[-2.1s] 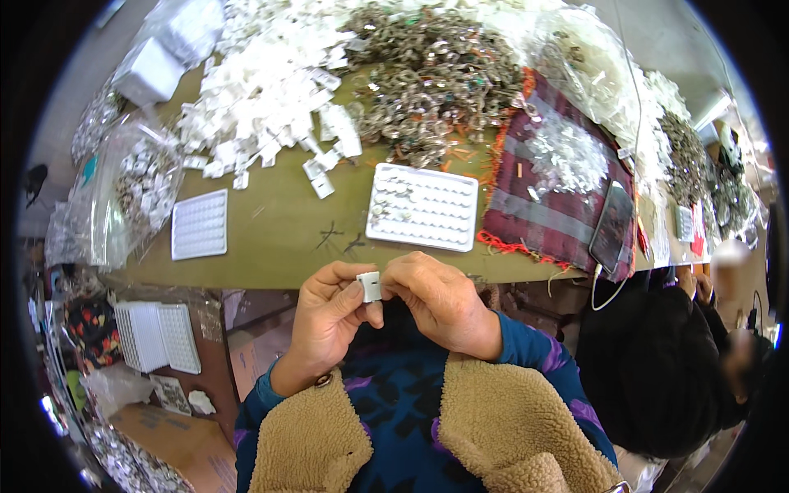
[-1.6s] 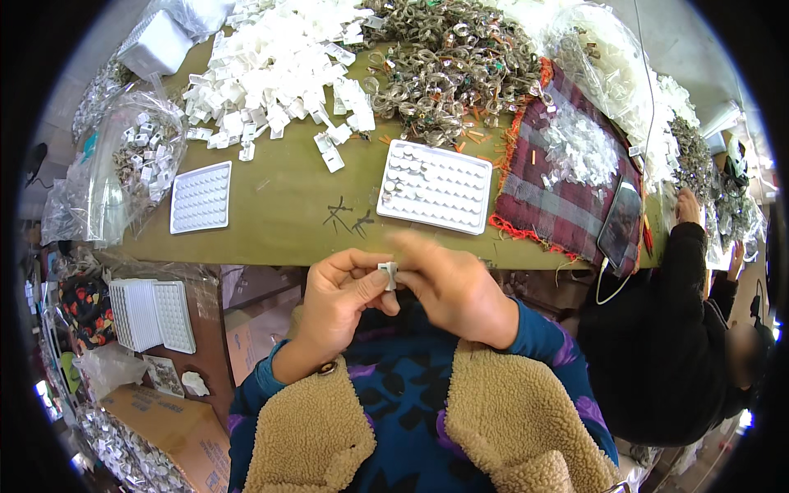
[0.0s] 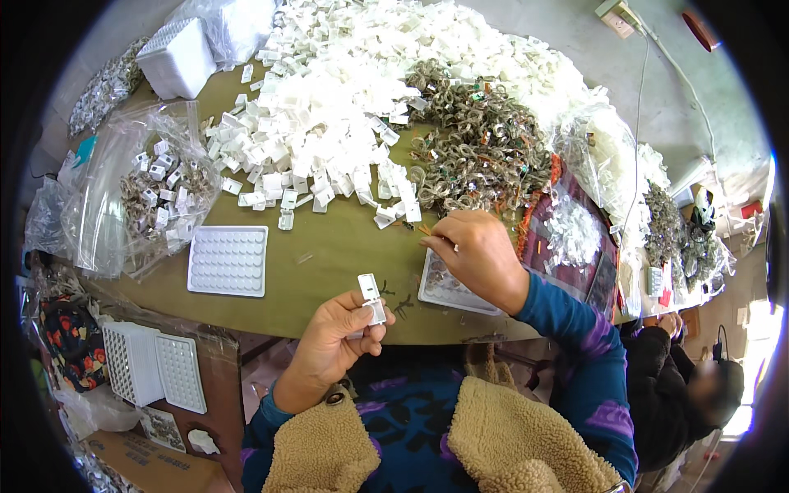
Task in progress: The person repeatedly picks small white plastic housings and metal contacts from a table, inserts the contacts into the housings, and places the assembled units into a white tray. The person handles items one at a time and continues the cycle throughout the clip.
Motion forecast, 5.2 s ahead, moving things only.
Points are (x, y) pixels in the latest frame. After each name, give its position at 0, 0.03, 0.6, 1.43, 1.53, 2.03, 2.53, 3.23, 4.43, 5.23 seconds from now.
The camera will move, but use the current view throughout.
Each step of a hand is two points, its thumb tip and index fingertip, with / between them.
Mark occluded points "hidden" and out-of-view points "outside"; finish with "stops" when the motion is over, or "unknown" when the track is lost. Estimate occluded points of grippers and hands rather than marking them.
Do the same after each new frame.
white plastic housing: (355, 334) (355, 333) (359, 332) (380, 334) (379, 335) (406, 362) (417, 365) (396, 344) hidden (389, 347)
white plastic housing: (372, 299) (372, 299) (375, 296) (406, 314) (406, 320) (438, 352) (450, 356) (422, 333) (422, 361) (423, 326)
coiled wire with green circuit board: hidden hidden hidden (375, 303) (381, 307) (425, 318) (479, 330) (437, 339) (436, 353) (432, 344)
left hand: (367, 308)/(383, 305) (367, 306)/(382, 303) (366, 300)/(380, 297) (409, 329)/(409, 307) (410, 334)/(410, 313) (433, 352)/(429, 335) (442, 363)/(444, 343) (412, 342)/(419, 328) (431, 364)/(419, 348) (413, 340)/(416, 328)
right hand: (424, 260)/(431, 248) (424, 251)/(433, 242) (409, 222)/(412, 215) (429, 322)/(413, 298) (437, 328)/(421, 306) (448, 342)/(448, 336) (484, 332)/(486, 323) (436, 346)/(433, 342) (438, 354)/(442, 351) (431, 347)/(432, 338)

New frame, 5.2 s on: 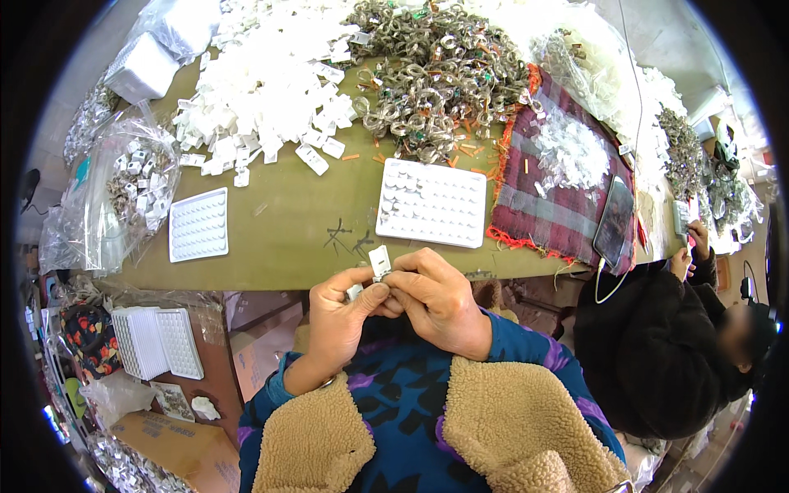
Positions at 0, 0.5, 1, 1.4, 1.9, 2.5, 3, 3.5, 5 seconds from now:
white plastic housing: (354, 292) (347, 273) (341, 265) (349, 281) hidden hidden (329, 257) (337, 256) (353, 294)
white plastic housing: (381, 265) (375, 257) (367, 245) (374, 253) (387, 223) (340, 247) (354, 243) (363, 233) (375, 297)
coiled wire with green circuit board: (397, 286) (397, 280) (395, 267) hidden hidden hidden (388, 271) (388, 249) hidden
left hand: (380, 283)/(386, 270) (371, 267)/(382, 253) (359, 258)/(369, 245) (364, 274)/(375, 261) (382, 247)/(392, 238) (349, 260)/(360, 257) (353, 252)/(362, 245) (357, 247)/(368, 236) (364, 295)/(382, 288)
right hand: (398, 289)/(393, 278) (427, 224)/(424, 206) (439, 209)/(429, 192) (391, 279)/(380, 266) (409, 235)/(400, 223) (387, 286)/(361, 256) (413, 206)/(406, 192) (400, 238)/(399, 224) (387, 323)/(377, 292)

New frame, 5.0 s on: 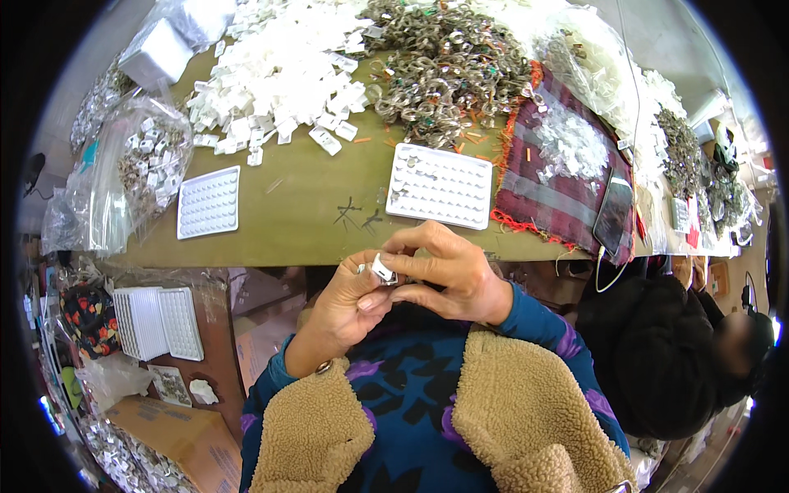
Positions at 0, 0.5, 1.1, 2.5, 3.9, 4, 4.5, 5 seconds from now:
white plastic housing: (361, 267) (388, 267) hidden (404, 256) (338, 244) hidden hidden hidden
white plastic housing: (383, 270) (418, 269) (413, 271) (436, 258) (367, 228) (337, 232) hidden hidden
white plastic housing: (325, 141) (325, 141) (325, 141) (325, 141) (325, 141) (325, 141) (323, 187) (321, 191)
coiled wire with green circuit board: hidden (426, 292) hidden (453, 258) hidden hidden hidden hidden
left hand: (372, 268)/(390, 263) (398, 262)/(414, 261) (397, 256)/(414, 263) (422, 253)/(437, 239) (354, 227)/(366, 223) (324, 212)/(340, 211) (320, 193)/(340, 187) (314, 196)/(334, 193)
right hand: (394, 296)/(387, 263) (423, 277)/(425, 257) (434, 292)/(441, 274) (522, 210)/(524, 205) (400, 207)/(389, 192) (371, 177)/(362, 162) (362, 177)/(358, 171) (378, 64)/(383, 62)

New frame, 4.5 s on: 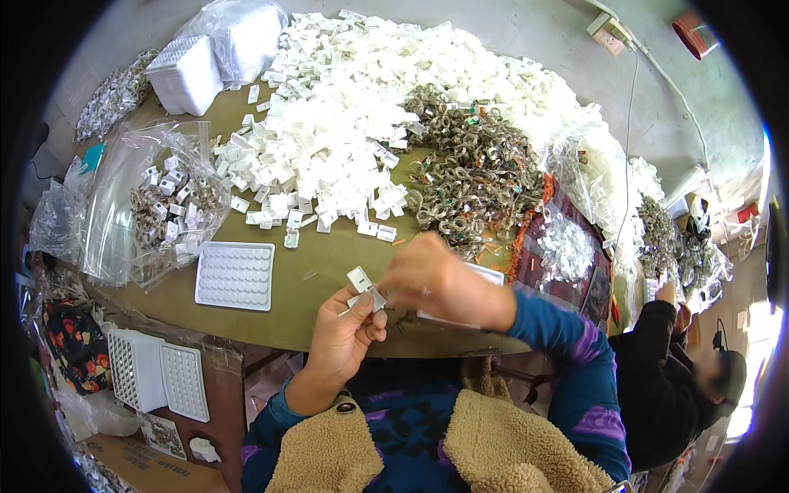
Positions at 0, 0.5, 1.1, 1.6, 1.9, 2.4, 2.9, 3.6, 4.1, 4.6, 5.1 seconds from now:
white plastic housing: hidden hidden hidden (382, 379) (374, 371) (378, 376) (368, 370) (379, 380) (388, 388) (383, 382) (384, 375)
white plastic housing: hidden hidden hidden hidden (384, 361) (390, 371) (380, 365) hidden hidden (395, 374) (396, 368)
white plastic housing: (366, 287) (359, 288) (386, 339) (415, 362) (404, 353) (412, 359) (402, 354) (418, 385) (417, 373) (420, 362) (426, 355)
coiled wire with green circuit board: hidden (423, 183) (411, 362) (424, 357) (452, 354) (421, 369) (408, 361) (430, 380) (433, 377) (430, 366) (428, 356)
left hand: (360, 290)/(376, 285) (351, 291)/(368, 289) (368, 337)/(395, 337) (414, 369)/(416, 351) (408, 363)/(408, 348) (412, 372)/(410, 360) (407, 370)/(400, 354) (428, 388)/(416, 374) (419, 382)/(417, 365) (409, 371)/(417, 358) (416, 365)/(420, 359)
right hand: (402, 283)/(401, 278) (424, 171)/(427, 168) (419, 370)/(422, 360) (433, 366)/(432, 351) (449, 357)/(450, 347) (424, 376)/(424, 366) (413, 375)/(420, 360) (434, 384)/(439, 376) (431, 381)/(435, 378) (437, 380)/(435, 373) (430, 373)/(439, 367)

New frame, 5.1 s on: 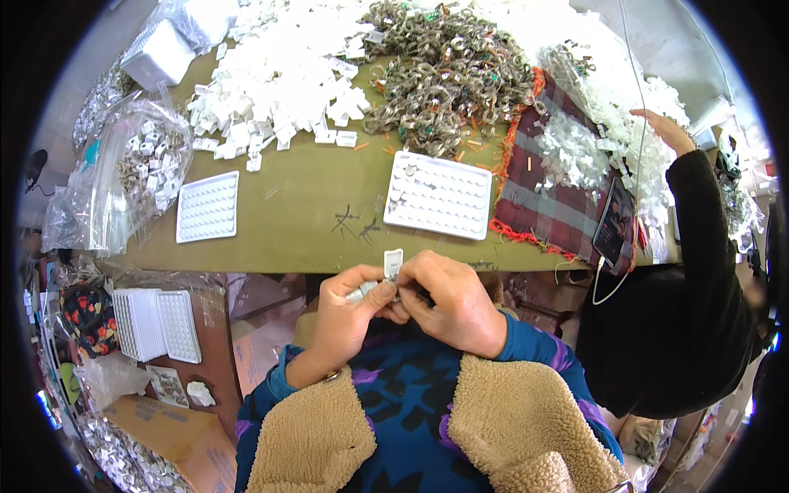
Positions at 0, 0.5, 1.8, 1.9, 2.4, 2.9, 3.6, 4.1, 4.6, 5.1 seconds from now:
white plastic housing: (354, 296) (327, 258) (338, 278) (339, 282) (329, 269) (333, 262) (326, 297) (360, 286) (395, 274) (431, 262)
white plastic housing: (367, 287) (340, 251) (352, 268) (353, 271) (344, 260) (350, 251) (341, 289) hidden hidden hidden
white plastic housing: (393, 267) (363, 237) (376, 243) (380, 253) (362, 252) (371, 235) (363, 265) (372, 293) (429, 274) (455, 270)
coiled wire with green circuit board: (397, 269) (395, 257) (399, 278) (399, 280) (392, 263) (397, 246) hidden hidden hidden (474, 279)
left hand: (389, 283)/(396, 277) (354, 242)/(371, 232) (364, 263)/(374, 250) (362, 266)/(373, 254) (362, 256)/(372, 247) (361, 247)/(374, 237) (359, 282)/(368, 273) (353, 286)/(377, 283) (413, 262)/(424, 265) (450, 259)/(452, 260)
right hand: (402, 291)/(409, 281) (430, 186)/(426, 174) (399, 274)/(382, 253) (402, 270)/(392, 247) (414, 233)/(401, 206) (405, 239)/(402, 223) (380, 302)/(370, 279) (381, 314)/(377, 287) (446, 294)/(460, 271) (527, 197)/(529, 187)

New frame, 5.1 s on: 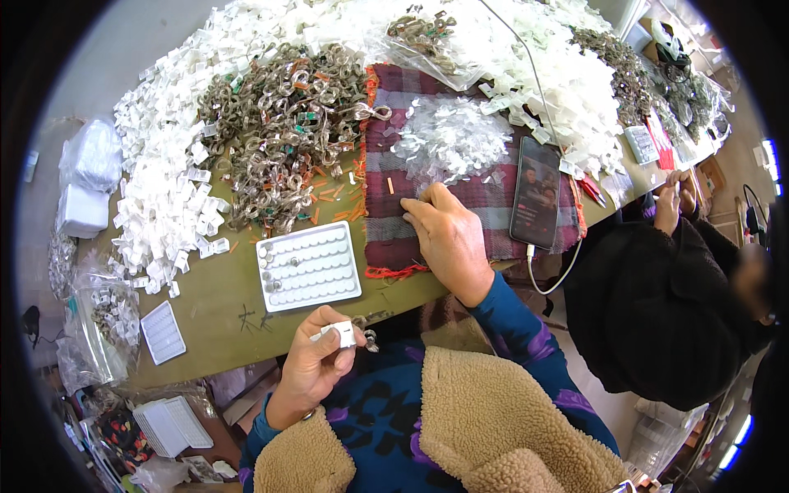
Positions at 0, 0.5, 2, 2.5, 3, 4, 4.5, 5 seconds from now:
white plastic housing: (316, 336) (277, 358) hidden hidden hidden hidden hidden hidden
white plastic housing: (343, 334) (304, 345) hidden hidden hidden hidden hidden hidden
white plastic housing: (215, 248) (215, 248) (215, 248) (222, 243) (243, 336) (229, 322) (221, 317) (220, 311)
coiled wire with green circuit board: hidden hidden hidden hidden hidden (251, 213) (234, 207) (207, 220)
left hand: (329, 329)/(342, 322) (289, 341)/(306, 325) (83, 318)/(74, 315) (232, 245)/(226, 244) (241, 326)/(236, 303) (239, 331)/(247, 313) (228, 318)/(237, 304) (225, 309)/(235, 299)
right hand: (413, 216)/(409, 205) (329, 343)/(303, 337) (322, 324)/(317, 320) (324, 343)/(316, 340) (270, 347)/(258, 324) (253, 209)/(252, 204) (231, 194)/(234, 187) (205, 221)/(210, 223)

